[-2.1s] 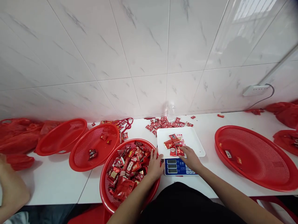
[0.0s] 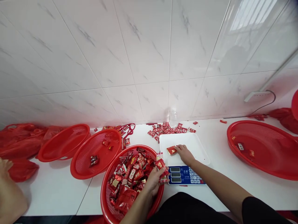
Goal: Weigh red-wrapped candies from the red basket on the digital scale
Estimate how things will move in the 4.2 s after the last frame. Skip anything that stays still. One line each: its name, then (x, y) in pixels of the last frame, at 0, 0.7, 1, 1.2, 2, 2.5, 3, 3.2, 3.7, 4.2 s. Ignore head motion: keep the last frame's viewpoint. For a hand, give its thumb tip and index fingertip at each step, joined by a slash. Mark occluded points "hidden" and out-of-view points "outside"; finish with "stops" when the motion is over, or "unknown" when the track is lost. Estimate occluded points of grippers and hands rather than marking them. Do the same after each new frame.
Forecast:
bunch of red-wrapped candies: (162, 167) (161, 171) (161, 170) (161, 171) (188, 172) (246, 161) (238, 160) stops
small bunch of red candy packets: (172, 150) (173, 151) (173, 151) (175, 153) (190, 174) (247, 162) hidden hidden hidden hidden
left hand: (165, 167)/(165, 166) (164, 169)/(163, 169) (164, 169)/(163, 169) (164, 168)/(164, 167) (185, 185)/(184, 167) (157, 172)/(158, 165) (158, 170)/(158, 161) (155, 174)/(157, 162) (151, 165)/(150, 159) (152, 165)/(151, 157)
right hand: (180, 152)/(174, 148) (174, 148)/(174, 142) (173, 152)/(173, 146) (173, 151)/(174, 152) (190, 166)/(187, 167) (258, 163)/(245, 153) (204, 161)/(203, 154) (192, 169)/(191, 159) (195, 174)/(191, 164) (195, 175)/(191, 165)

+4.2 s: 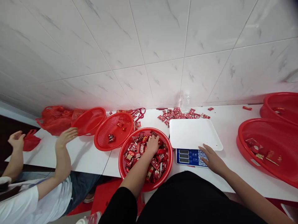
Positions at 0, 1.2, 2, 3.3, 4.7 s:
left hand: (159, 145)/(159, 138) (160, 144)/(159, 136) (177, 134)/(172, 125) (160, 136)/(161, 132) (178, 137)/(177, 128)

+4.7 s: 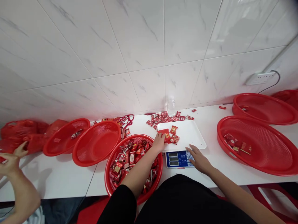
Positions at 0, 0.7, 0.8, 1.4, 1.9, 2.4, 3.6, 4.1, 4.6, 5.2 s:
red and white wrapped candy: hidden hidden hidden hidden hidden (154, 153) (181, 140) stops
left hand: (167, 142)/(166, 133) (177, 146)/(182, 142) (167, 143)/(171, 138) (156, 166)/(156, 154) (157, 153)/(155, 148) (155, 155)/(155, 157) (150, 158)/(150, 150) (152, 163)/(154, 153) (148, 153)/(149, 151) (148, 151)/(153, 155)

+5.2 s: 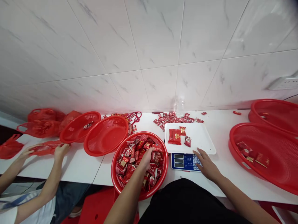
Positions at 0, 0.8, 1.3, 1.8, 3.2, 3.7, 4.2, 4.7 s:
large red candy packet: (175, 137) (175, 137) (175, 137) (175, 137) (175, 137) (175, 137) (177, 140) (185, 133)
left hand: (154, 148)/(159, 153) (150, 149)/(150, 143) (155, 138)/(152, 138) (158, 141)/(155, 141) (188, 146)/(186, 134) (188, 146)/(182, 136) (179, 153)/(175, 147) (175, 149)/(174, 148)
right hand: (198, 162)/(193, 151) (198, 163)/(195, 153) (198, 162)/(194, 152) (198, 162)/(193, 151) (201, 162)/(194, 150) (197, 143)/(193, 137) (179, 145)/(179, 136) (187, 135)/(186, 131)

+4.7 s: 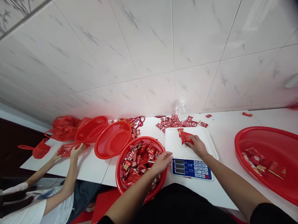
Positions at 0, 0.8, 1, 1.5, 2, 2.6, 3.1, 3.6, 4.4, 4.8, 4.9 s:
small red and gold candy: (180, 131) (180, 131) (180, 131) (181, 131) (181, 133) (184, 141) (178, 145) hidden hidden hidden hidden
large red candy packet: (187, 138) (175, 157) (177, 166) (178, 169) (167, 162) (166, 158) (167, 158) (153, 155) (113, 140) stops
red and white wrapped candy: (190, 145) (190, 145) (190, 145) hidden hidden (180, 146) (174, 151) hidden hidden hidden hidden
left hand: (173, 157)/(173, 154) (172, 144)/(184, 151) (174, 149)/(187, 157) (175, 159)/(185, 161) (163, 151)/(171, 152) (160, 150)/(168, 149) (161, 151)/(168, 150) (145, 148)/(152, 147) (148, 146)/(148, 144) (154, 143)/(158, 144) (155, 143)/(158, 143)
right hand: (187, 141)/(187, 136) (176, 144)/(172, 141) (172, 147)/(168, 143) (181, 139)/(181, 134) (181, 138)/(179, 134) (184, 144)/(184, 142) (177, 148)/(178, 148) (169, 159)/(168, 157) (177, 169)/(177, 169) (179, 172)/(179, 171) (179, 171)/(179, 171)

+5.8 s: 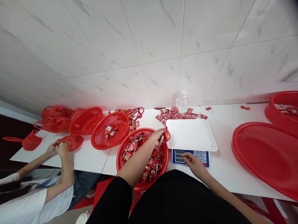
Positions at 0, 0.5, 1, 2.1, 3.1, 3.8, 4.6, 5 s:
red candy with white print: (167, 135) (194, 124) (194, 124) (194, 124) (193, 122) (179, 131) stops
narrow red-wrapped candy: hidden hidden hidden (171, 139) (176, 143) stops
left hand: (167, 131)/(168, 130) (177, 133)/(175, 131) (161, 138)/(162, 137) (173, 135)/(170, 130) (168, 137)/(166, 133) (152, 144)/(156, 141) (157, 145)/(158, 143) (163, 137)/(162, 135)
right hand: (183, 158)/(182, 157) (189, 152)/(187, 150) (182, 146)/(180, 138) (187, 148)/(185, 140) (189, 127)/(191, 121) (186, 144)/(185, 138) (188, 148)/(186, 144) (190, 146)/(188, 142)

